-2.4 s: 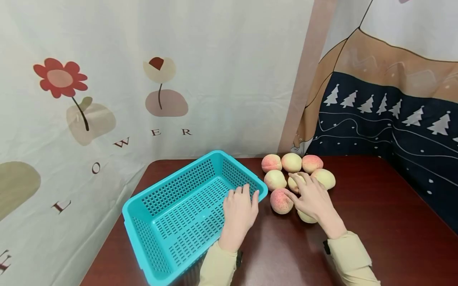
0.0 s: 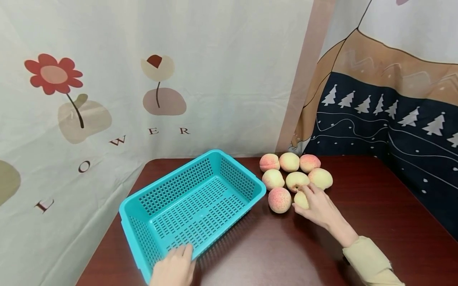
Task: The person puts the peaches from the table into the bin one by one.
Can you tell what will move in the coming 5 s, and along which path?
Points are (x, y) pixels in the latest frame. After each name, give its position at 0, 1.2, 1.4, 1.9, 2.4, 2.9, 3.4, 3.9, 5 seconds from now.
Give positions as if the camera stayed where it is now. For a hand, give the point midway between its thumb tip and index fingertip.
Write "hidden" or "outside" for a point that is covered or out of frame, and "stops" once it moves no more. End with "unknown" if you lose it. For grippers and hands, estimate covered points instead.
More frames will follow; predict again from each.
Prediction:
turquoise plastic basket: (191, 213) (191, 213) (190, 212) (189, 212) (190, 211) (190, 211) (195, 210) (195, 210) (196, 204)
yellow and pink peach: (304, 201) (222, 173) (210, 175) (189, 185) (169, 195) (159, 216) (163, 217) (163, 218) (170, 206)
left hand: (186, 260) (188, 258) (188, 256) (190, 254) (190, 253) (188, 256) (190, 255) (190, 254) (193, 247)
right hand: (291, 198) (207, 174) (195, 175) (173, 186) (153, 197) (140, 220) (146, 223) (143, 224) (213, 173)

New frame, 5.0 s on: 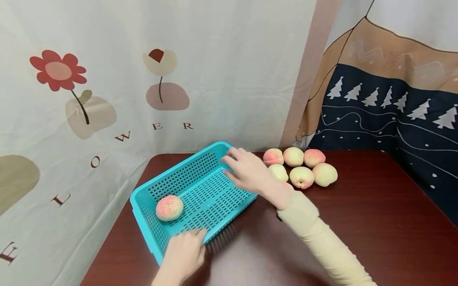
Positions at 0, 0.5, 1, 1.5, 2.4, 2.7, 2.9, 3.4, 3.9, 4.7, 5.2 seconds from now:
pink speckled peach: (283, 195) (283, 195) (283, 195) (280, 195) (281, 190) (284, 183) (282, 177) (254, 163) (220, 162) (206, 172) (197, 174)
left hand: (197, 240) (198, 234) (200, 229) stops
right hand: (215, 169) (267, 180) (269, 195) (266, 197) (269, 193) (273, 185) (271, 176) (241, 163) (208, 162) (190, 172) (181, 174)

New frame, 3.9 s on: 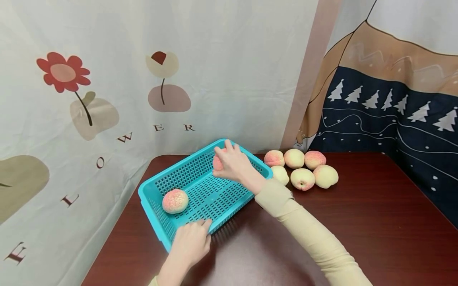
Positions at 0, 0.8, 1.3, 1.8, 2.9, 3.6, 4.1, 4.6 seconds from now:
pink speckled peach: (222, 163) (207, 173) (199, 175) (194, 184) (194, 189) stops
right hand: (210, 163) (192, 173) (183, 175) (176, 187) (180, 189) (180, 193) (180, 180) (204, 170)

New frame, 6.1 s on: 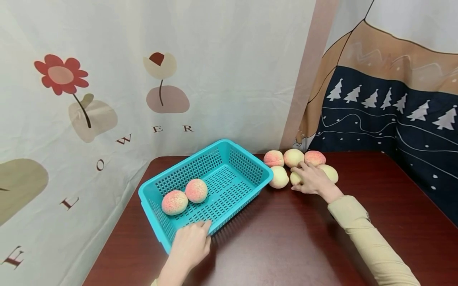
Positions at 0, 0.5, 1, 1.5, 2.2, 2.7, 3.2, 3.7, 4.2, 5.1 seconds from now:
creased yellow-pink peach with stem: (301, 179) (301, 179) (301, 179) (303, 176) (302, 164) (279, 155) (251, 153) (230, 157) (219, 163) (213, 168)
right hand: (286, 179) (284, 180) (286, 179) (289, 177) (288, 165) (265, 155) (236, 153) (216, 159) (206, 166) (197, 171)

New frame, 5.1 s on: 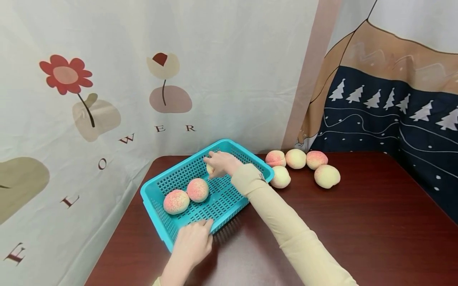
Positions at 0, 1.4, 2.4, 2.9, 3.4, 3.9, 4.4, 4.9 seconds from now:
creased yellow-pink peach with stem: (215, 168) (212, 175) stops
right hand: (199, 170) (199, 173) (232, 154) (262, 156) (270, 168) (265, 175) stops

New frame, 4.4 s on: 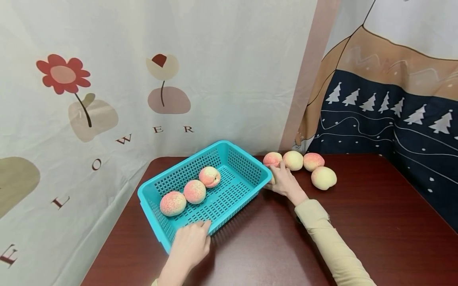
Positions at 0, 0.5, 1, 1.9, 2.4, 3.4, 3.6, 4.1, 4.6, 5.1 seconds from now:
pale yellow blushed peach: (276, 178) (277, 177) (279, 174) (284, 163) (272, 152) (232, 152) (229, 156) (227, 162) (226, 168) (225, 168)
right hand: (259, 177) (262, 177) (265, 176) (272, 161) (259, 150) (220, 151) (216, 156) (214, 163) (216, 172) (216, 170)

